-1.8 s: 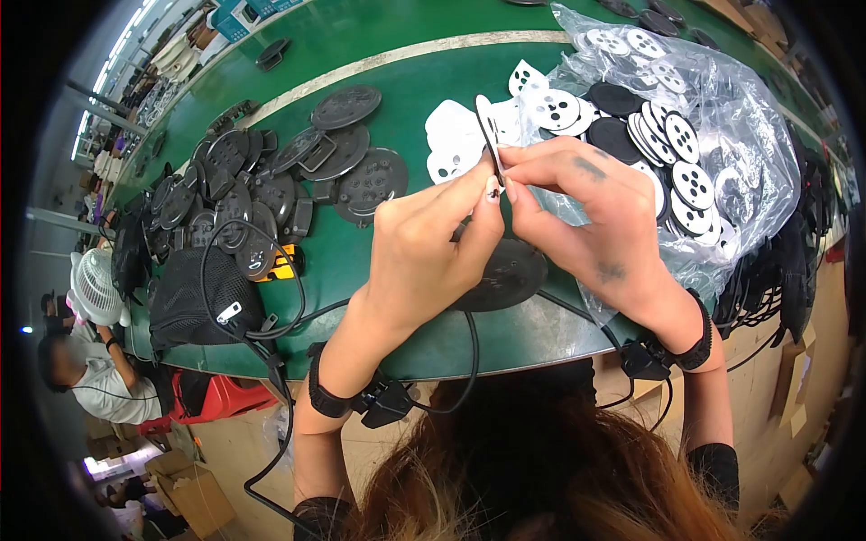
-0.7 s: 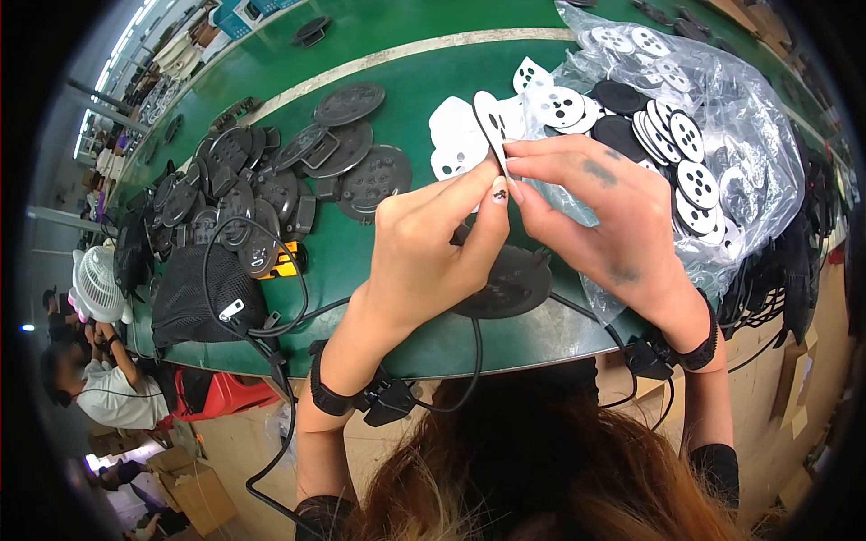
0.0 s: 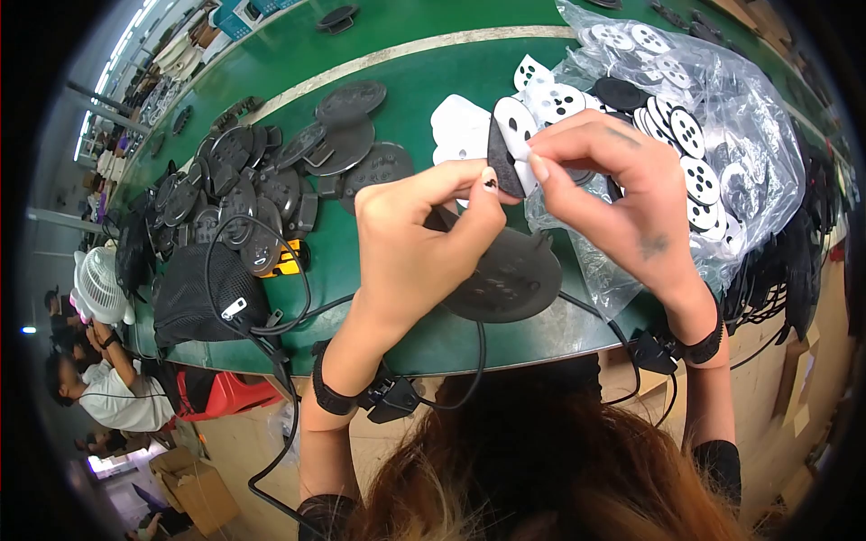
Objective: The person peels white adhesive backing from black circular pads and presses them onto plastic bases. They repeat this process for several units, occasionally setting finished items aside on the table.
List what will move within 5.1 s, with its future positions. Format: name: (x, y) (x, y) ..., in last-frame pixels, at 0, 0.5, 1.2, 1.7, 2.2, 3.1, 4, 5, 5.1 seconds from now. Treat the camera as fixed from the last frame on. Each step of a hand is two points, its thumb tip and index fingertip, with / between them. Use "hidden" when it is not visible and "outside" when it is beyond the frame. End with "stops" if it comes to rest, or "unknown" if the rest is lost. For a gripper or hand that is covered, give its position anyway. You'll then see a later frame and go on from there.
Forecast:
smoky round plastic base: (501, 275) (451, 283) (418, 266) (437, 299) (439, 308) (455, 316) (407, 206) (427, 130) (433, 130)
black circular adhesive pad: (502, 160) (476, 104) (518, 108) (552, 116) (553, 128) (548, 99) (597, 86) (590, 105) (583, 106)
white backing paper: (517, 138) (547, 74) hidden hidden hidden hidden hidden hidden hidden
left hand: (490, 185)/(492, 164) (395, 141)/(422, 131) (447, 152)/(503, 142) (484, 160)/(490, 208) (504, 174)/(522, 195) (478, 169)/(552, 182) (327, 123)/(381, 134) (355, 117)/(362, 94) (360, 115)/(368, 95)
right hand: (545, 169)/(547, 158) (580, 93)/(574, 72) (544, 139)/(574, 71) (518, 172)/(606, 66) (530, 186)/(590, 65) (544, 152)/(582, 46) (649, 129)/(571, 45) (617, 120)/(623, 110) (614, 116)/(617, 104)

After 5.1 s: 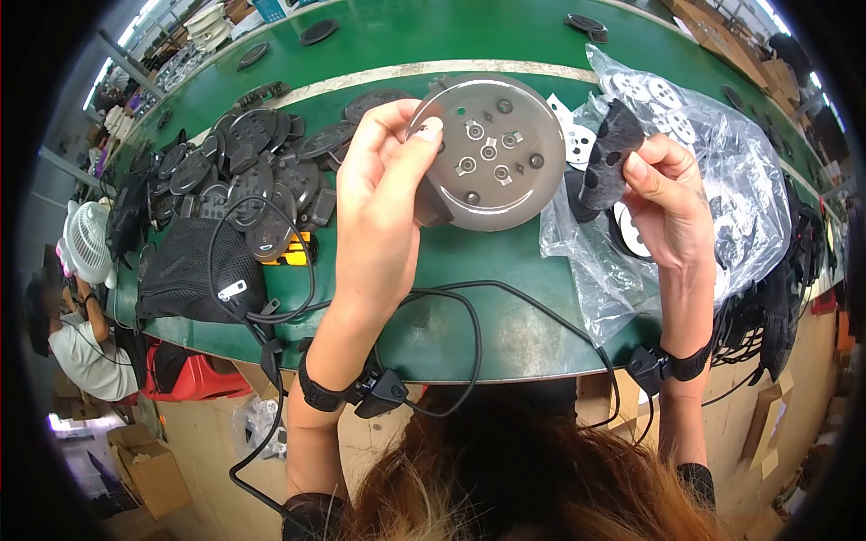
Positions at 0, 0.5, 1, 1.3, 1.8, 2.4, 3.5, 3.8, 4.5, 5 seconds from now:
smoky round plastic base: (487, 151) (500, 204) (499, 219) (500, 225) (498, 225) (505, 226) (532, 212) (553, 205) outside outside
black circular adhesive pad: (612, 154) (558, 216) (532, 227) (525, 228) (514, 228) (517, 227) (536, 220) (553, 208) outside outside
smoky round plastic base: (404, 186) (404, 186) (404, 186) (404, 186) (404, 186) (404, 186) (404, 186) (404, 186) (398, 184) (435, 210)
left hand: (428, 124)/(432, 107) (479, 157)/(477, 151) (458, 176)/(470, 164) (464, 182)/(478, 173) (470, 188)/(483, 187) (475, 189)/(487, 183) (517, 221)/(478, 128) (508, 181)/(492, 122) (406, 194)/(393, 146) (443, 240)/(427, 167)
right hand: (636, 167)/(640, 157) (593, 209)/(589, 200) (580, 214)/(574, 206) (575, 210)/(570, 207) (563, 211)/(561, 206) (561, 216)/(560, 204) (561, 178)/(541, 168) (580, 166)/(551, 158) (620, 127)/(591, 106) (605, 142)/(593, 127)

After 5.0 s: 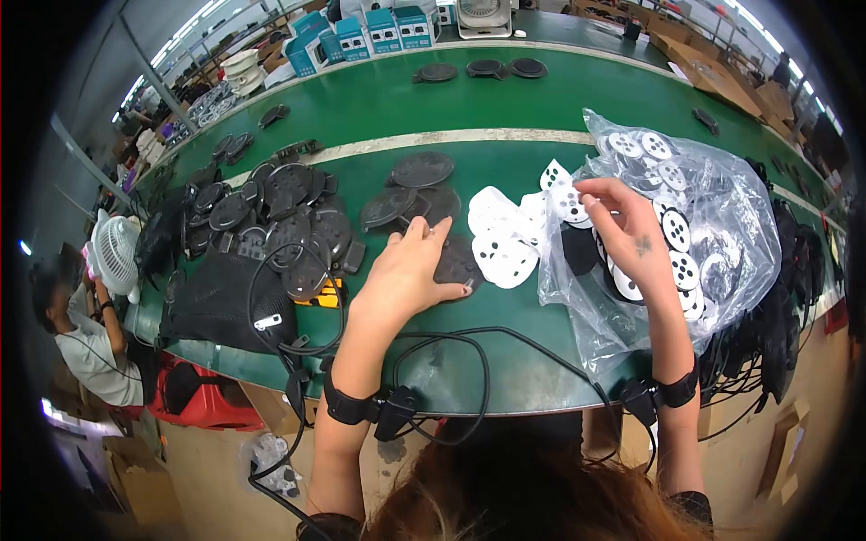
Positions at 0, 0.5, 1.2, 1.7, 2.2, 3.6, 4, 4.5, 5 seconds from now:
smoky round plastic base: (451, 265) (440, 234) (454, 200) (494, 217) (495, 340) (507, 324) stops
black circular adhesive pad: (570, 204) (570, 204) (575, 205) (577, 219) (557, 203) (525, 240) stops
white backing paper: (570, 203) (570, 203) (575, 204) (577, 218) hidden (526, 238) stops
left hand: (457, 290)/(445, 228) (432, 241)/(432, 223) (407, 185)/(448, 175) (461, 191)/(476, 174) (523, 240)/(542, 265) (522, 266)/(522, 264) (522, 266)/(522, 267) stops
right hand: (590, 202)/(582, 189) (589, 203)/(581, 197) (582, 263)/(589, 219) (586, 244)/(587, 218) (595, 206)/(589, 197) (552, 275)/(542, 257) stops

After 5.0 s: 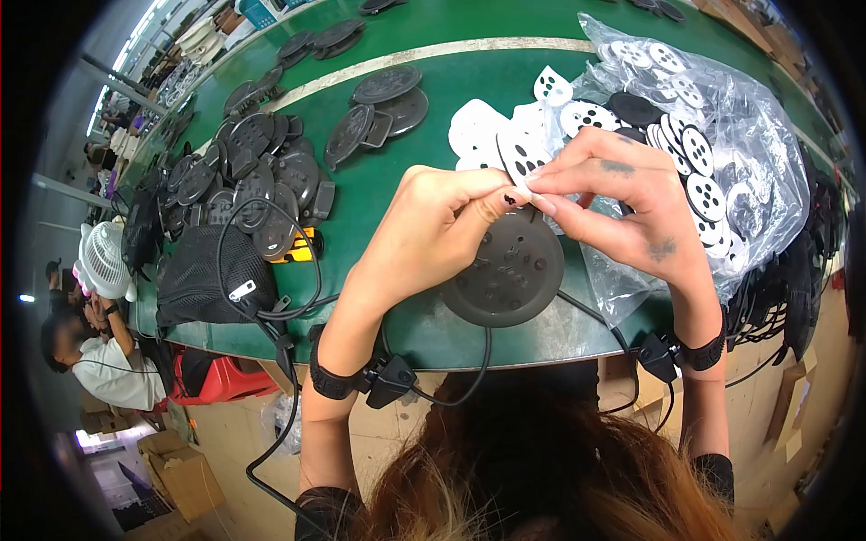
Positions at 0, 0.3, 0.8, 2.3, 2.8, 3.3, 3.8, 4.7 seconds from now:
smoky round plastic base: (502, 268) (504, 269) (502, 267) (513, 256) (504, 257) (476, 298) (418, 247) (402, 216)
black circular adhesive pad: (520, 161) (520, 163) (520, 163) (527, 158) (537, 136) (529, 107) (540, 127) (580, 106)
white backing paper: (522, 158) (523, 160) (522, 160) (530, 157) (585, 106) hidden hidden hidden
left hand: (514, 197)/(517, 197) (516, 193)/(517, 200) (515, 198)/(515, 198) (515, 196)/(514, 198) (494, 172)/(500, 169) (454, 147)/(489, 185) (463, 157)/(533, 166) (419, 153)/(476, 141)
right hand: (556, 206)/(540, 183) (557, 205)/(539, 186) (552, 211)/(545, 190) (557, 204)/(553, 195) (631, 100)/(614, 99) (589, 108)/(610, 43) (564, 147)/(591, 91) (558, 155)/(605, 100)

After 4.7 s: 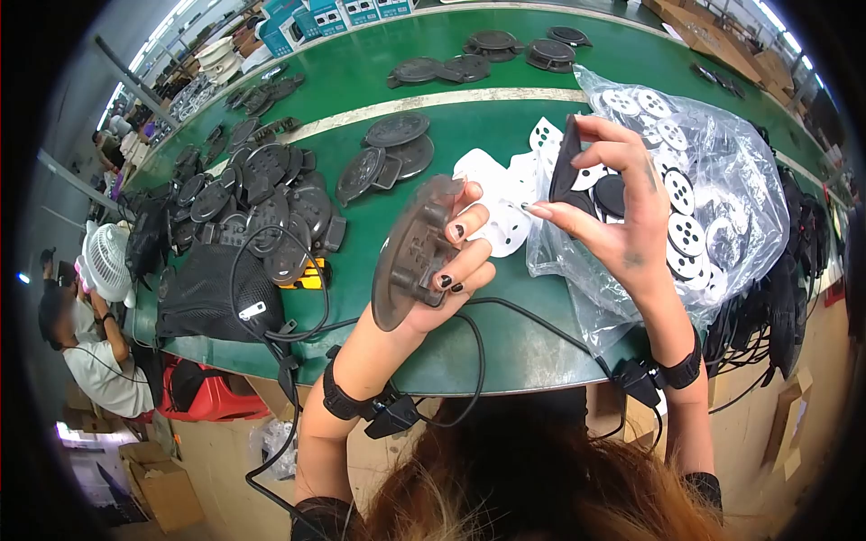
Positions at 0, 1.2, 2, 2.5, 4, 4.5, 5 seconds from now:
smoky round plastic base: (414, 252) (494, 181) (518, 217) (518, 221) (515, 190) (517, 189) (546, 152)
black circular adhesive pad: (564, 162) (618, 162) (571, 210) (555, 215) (528, 184) (516, 191) (547, 149)
left hand: (430, 199)/(478, 192) (446, 182)/(452, 140) (487, 209)/(486, 158) (498, 219)/(499, 173) (501, 205)/(491, 159) (466, 178)/(473, 143) (423, 168)/(409, 135)
right hand: (545, 204)/(586, 157) (634, 159)/(631, 153) (595, 196)/(585, 183) (576, 205)/(568, 194) (526, 227)/(555, 162) (541, 193)/(548, 137) (578, 132)/(576, 144)

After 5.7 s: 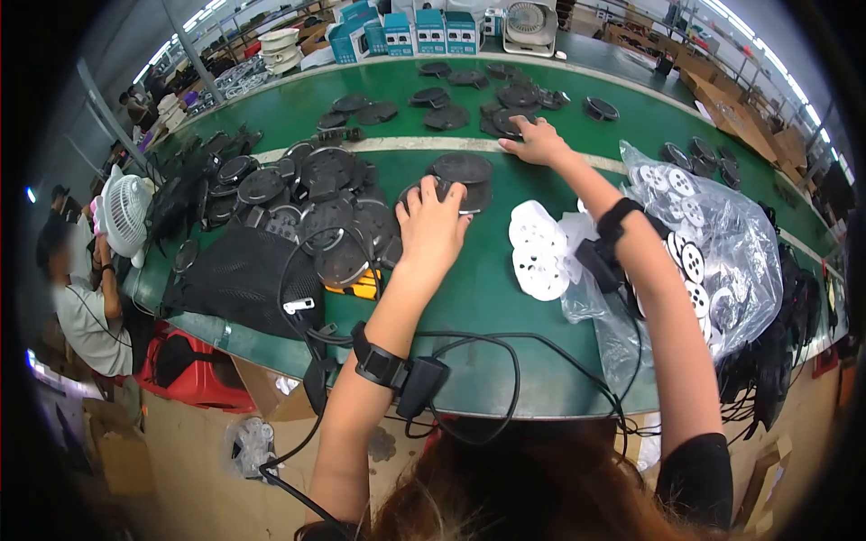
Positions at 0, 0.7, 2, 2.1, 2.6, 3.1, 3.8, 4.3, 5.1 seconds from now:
smoky round plastic base: (422, 203) (422, 201) (564, 232) (577, 257) (557, 196) (543, 257) (533, 338) (544, 334) (551, 330)
dark round plastic base: (511, 122) (452, 122) hidden hidden hidden hidden hidden hidden hidden
black pad with white backing: hidden hidden hidden hidden (628, 240) (615, 235) (602, 241) (592, 243) (586, 245)
left hand: (464, 219)/(458, 192) (463, 223)/(457, 187) (549, 240)/(545, 209) (558, 248)/(559, 222) (527, 206)/(531, 181) (511, 206)/(542, 211) (576, 258)/(585, 257) (575, 267)/(582, 262) (571, 269)/(574, 263)
right hand: (501, 148)/(512, 121) (467, 125)/(474, 113) (615, 250)/(624, 186) (608, 263)/(604, 224) (635, 239)/(631, 224) (617, 248)/(634, 222) (617, 272)/(628, 242) (600, 277)/(606, 261) (592, 280)/(599, 271)

